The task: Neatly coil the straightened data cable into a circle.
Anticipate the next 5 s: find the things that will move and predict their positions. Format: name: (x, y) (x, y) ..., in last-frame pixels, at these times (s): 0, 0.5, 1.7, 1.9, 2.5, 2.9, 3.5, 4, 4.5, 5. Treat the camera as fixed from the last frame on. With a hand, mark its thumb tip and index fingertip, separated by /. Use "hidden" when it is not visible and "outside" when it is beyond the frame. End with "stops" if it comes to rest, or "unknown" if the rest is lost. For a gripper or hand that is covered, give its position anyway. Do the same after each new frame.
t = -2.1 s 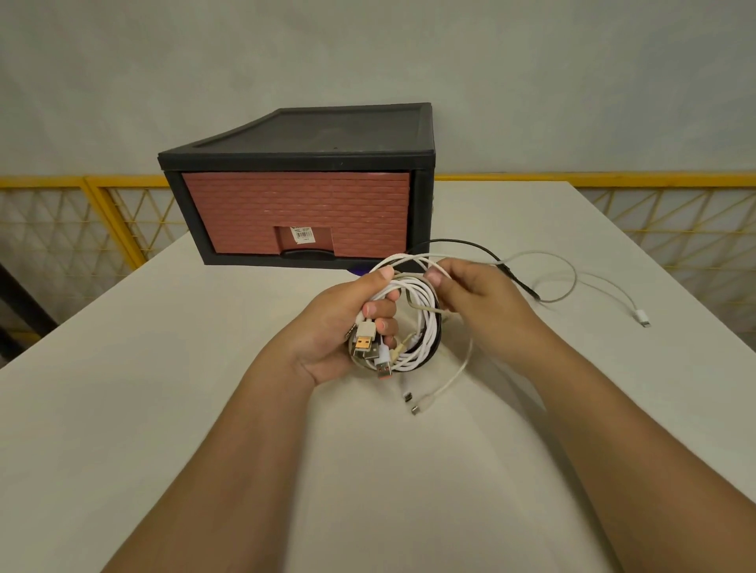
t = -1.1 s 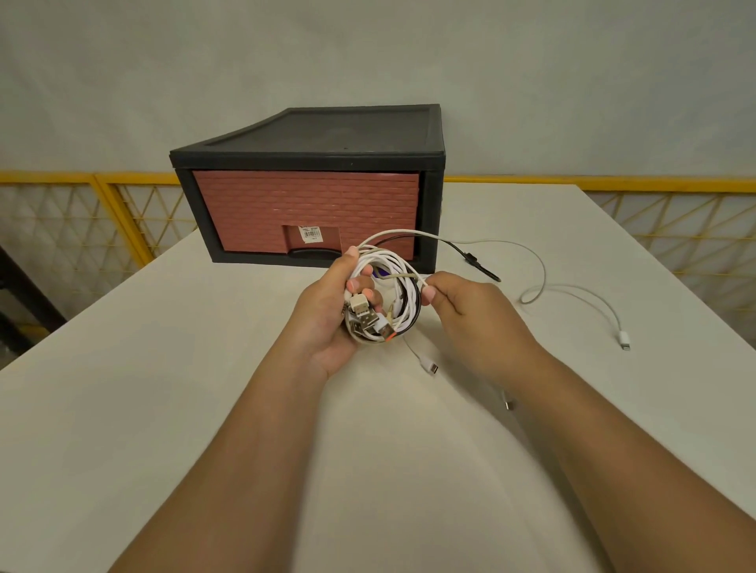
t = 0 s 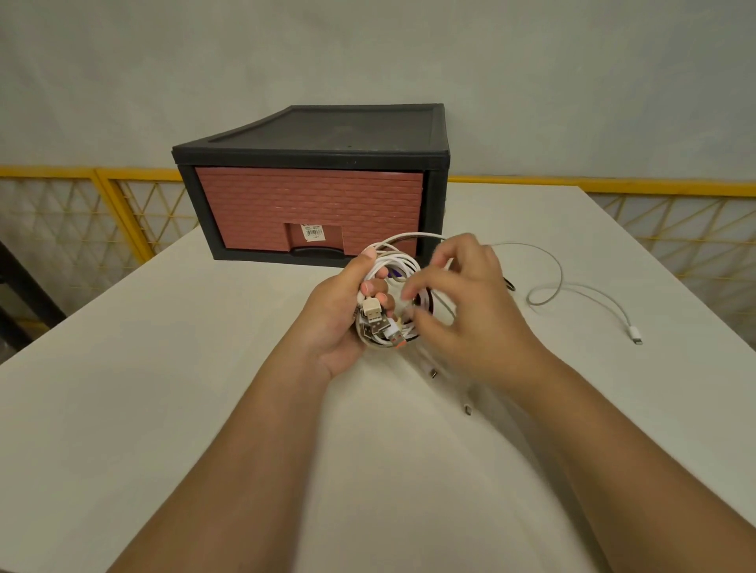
bundle of white and black USB cables: (392, 298) (396, 306) (385, 299) (385, 299) (379, 293) (376, 291) (378, 290) (389, 297) (390, 296) (400, 299)
left hand: (375, 249)/(388, 273) (391, 254)/(400, 281) (368, 252)/(376, 274) (366, 251)/(376, 274) (358, 246)/(368, 266) (352, 245)/(359, 264) (353, 243)/(365, 262) (373, 246)/(379, 271) (379, 248)/(392, 276) (385, 248)/(393, 274)
right hand: (412, 304)/(405, 294) (410, 323)/(400, 317) (432, 295)/(412, 292) (432, 296)/(417, 288) (415, 298)/(416, 296) (412, 311)/(406, 303) (411, 318)/(417, 299) (422, 337)/(413, 282) (433, 315)/(419, 307) (435, 291)/(419, 285)

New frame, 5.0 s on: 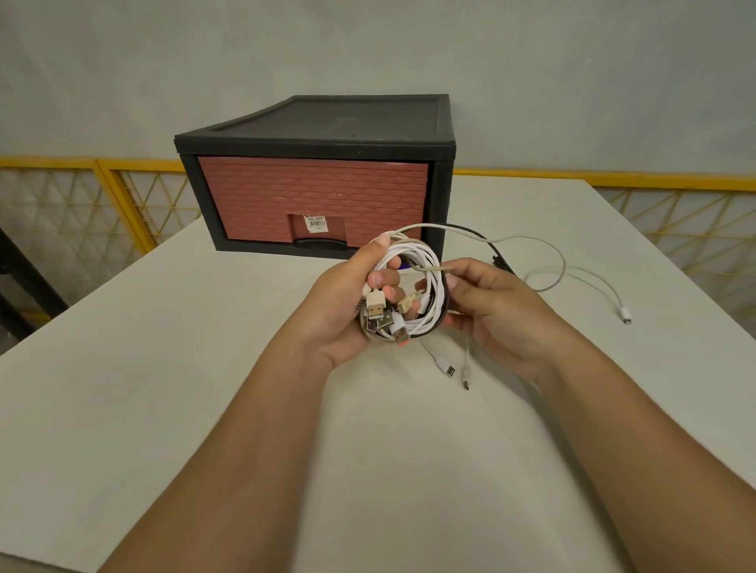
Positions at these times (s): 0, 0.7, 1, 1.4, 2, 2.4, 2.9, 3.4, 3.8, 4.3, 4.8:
bundle of white and black USB cables: (404, 291) (392, 290) (401, 293) (416, 316) (418, 327) (405, 314) (389, 294) (402, 301) (397, 300) (408, 314) (416, 312)
left hand: (390, 238)/(398, 265) (380, 238)/(388, 263) (394, 241)/(400, 268) (418, 258)/(422, 289) (431, 272)/(428, 300) (414, 261)/(416, 289) (383, 247)/(394, 273) (396, 246)/(411, 280) (398, 246)/(399, 275) (423, 265)/(416, 289) (432, 287)/(426, 298)
right hand: (440, 282)/(423, 276) (433, 271)/(449, 277) (457, 248)/(441, 273) (447, 275)/(421, 284) (456, 263)/(446, 271) (486, 247)/(483, 243) (405, 316)/(415, 322) (438, 264)/(436, 283) (421, 297)/(427, 317) (422, 309)/(426, 284) (419, 311)/(414, 286)

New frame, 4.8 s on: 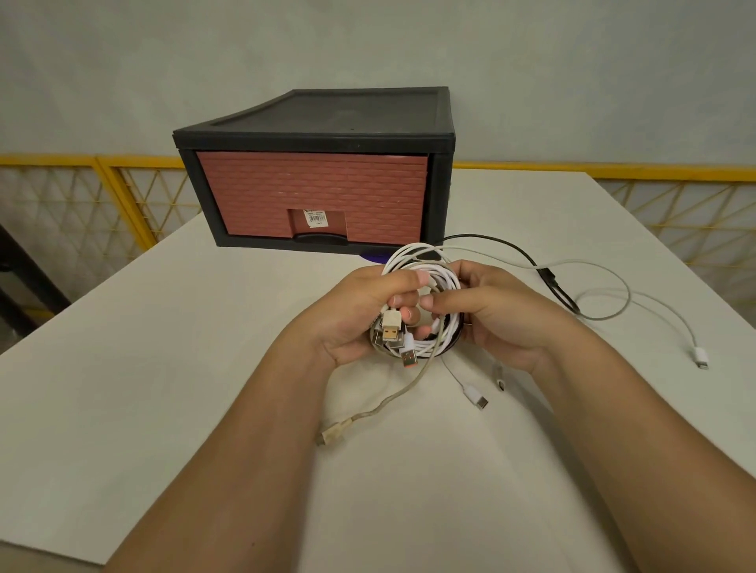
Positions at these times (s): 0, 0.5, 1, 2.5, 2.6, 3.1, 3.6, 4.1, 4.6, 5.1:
bundle of white and black USB cables: (416, 305) (414, 305) (411, 301) (378, 279) (378, 279) (405, 291) (424, 303) (423, 304) (408, 294) (401, 290)
left hand: (432, 279)/(426, 291) (424, 292)/(409, 307) (421, 285)/(417, 295) (399, 248)/(395, 250) (402, 258)/(394, 250) (424, 288)/(431, 262) (423, 305)/(441, 270) (424, 306)/(439, 276) (409, 291)/(424, 264) (407, 272)/(409, 255)
right hand: (418, 304)/(413, 280) (418, 303)/(409, 318) (415, 288)/(394, 297) (405, 298)/(372, 285) (400, 296)/(368, 281) (408, 269)/(417, 250) (422, 301)/(412, 277) (413, 315)/(412, 288) (422, 288)/(407, 274) (439, 291)/(425, 280)

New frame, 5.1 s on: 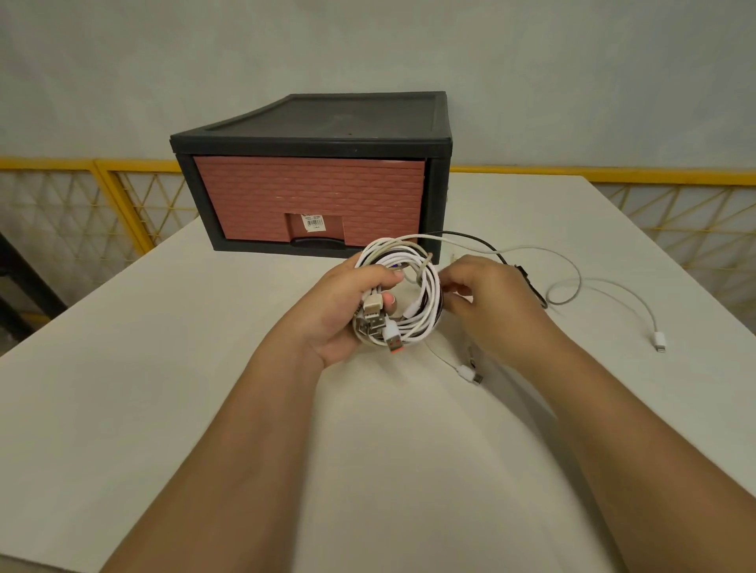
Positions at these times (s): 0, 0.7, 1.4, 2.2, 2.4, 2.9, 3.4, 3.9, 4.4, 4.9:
bundle of white and black USB cables: (398, 294) (375, 282) (384, 277) (410, 286) (399, 277) (368, 266) (383, 269) (389, 274) (411, 307) (409, 304)
left hand: (404, 277)/(406, 260) (376, 266)/(381, 261) (385, 252)/(403, 259) (413, 264)/(421, 255) (403, 258)/(414, 244) (363, 248)/(370, 244) (375, 232)/(387, 254) (374, 228)/(378, 270) (410, 248)/(401, 284) (407, 241)/(399, 273)
right hand: (437, 295)/(423, 284) (404, 308)/(378, 293) (399, 267)/(394, 269) (405, 303)/(418, 263) (397, 292)/(417, 255) (387, 312)/(404, 253) (369, 318)/(405, 281) (367, 314)/(402, 269) (450, 249)/(440, 259) (465, 242)/(450, 249)

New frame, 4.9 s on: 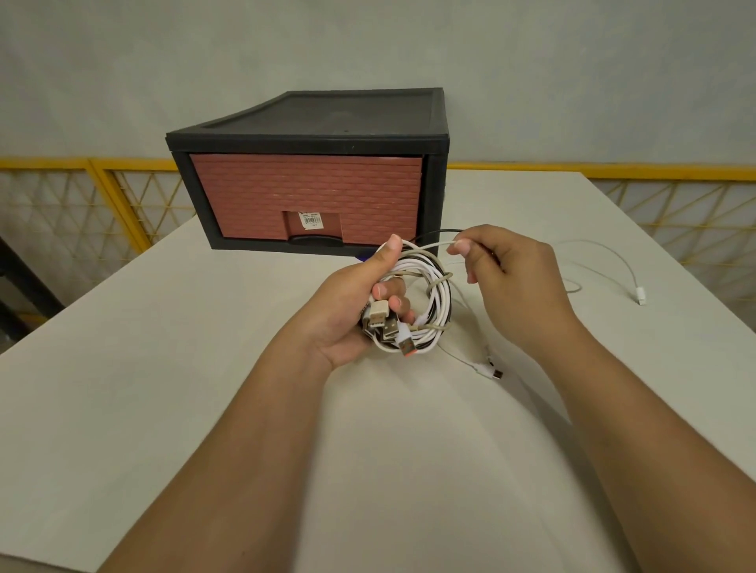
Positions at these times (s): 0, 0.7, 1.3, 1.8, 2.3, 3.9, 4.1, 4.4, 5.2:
bundle of white and black USB cables: (406, 301) (392, 297) (395, 306) (370, 276) (355, 275) (394, 355) (399, 344) (412, 335) (418, 321)
left hand: (404, 237)/(396, 270) (383, 232)/(377, 292) (394, 241)/(381, 280) (342, 220)/(341, 266) (319, 225)/(329, 258) unknown
right hand: (463, 238)/(447, 245) (484, 232)/(495, 226) (457, 248)/(441, 258) (438, 277)/(432, 303) (417, 339)/(399, 335) (373, 332)/(361, 338) (374, 335)/(372, 333) (374, 325)/(372, 312) (411, 287)/(407, 278)

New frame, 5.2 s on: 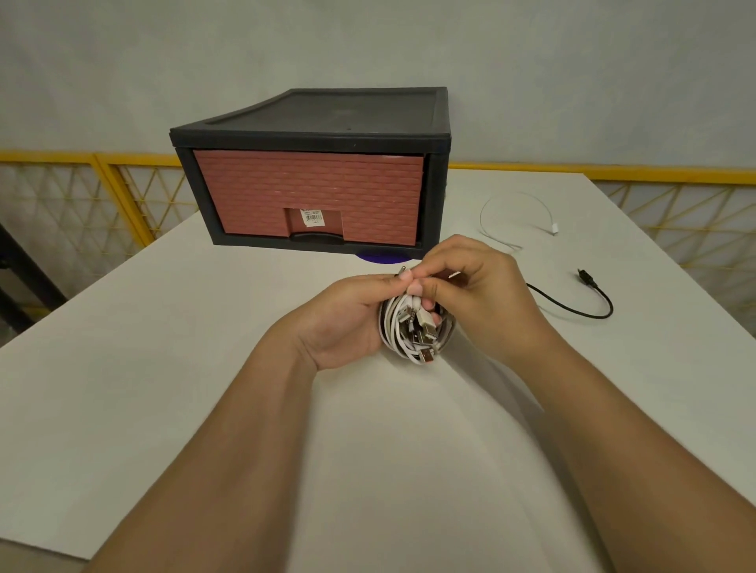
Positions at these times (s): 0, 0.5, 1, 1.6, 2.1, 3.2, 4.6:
bundle of white and black USB cables: (416, 319) (416, 314) (414, 324) (418, 322) (417, 320) (401, 299) (402, 298)
left hand: (416, 275)/(436, 298) (420, 280)/(443, 290) (420, 282)/(434, 301) (417, 283)/(441, 301) (412, 283)/(444, 299) (389, 262)/(421, 271) (387, 258)/(433, 267)
right hand: (409, 285)/(406, 277) (434, 265)/(420, 244) (425, 278)/(394, 273) (411, 282)/(399, 267) (460, 257)/(453, 269) (483, 244)/(467, 242) (443, 272)/(425, 275)

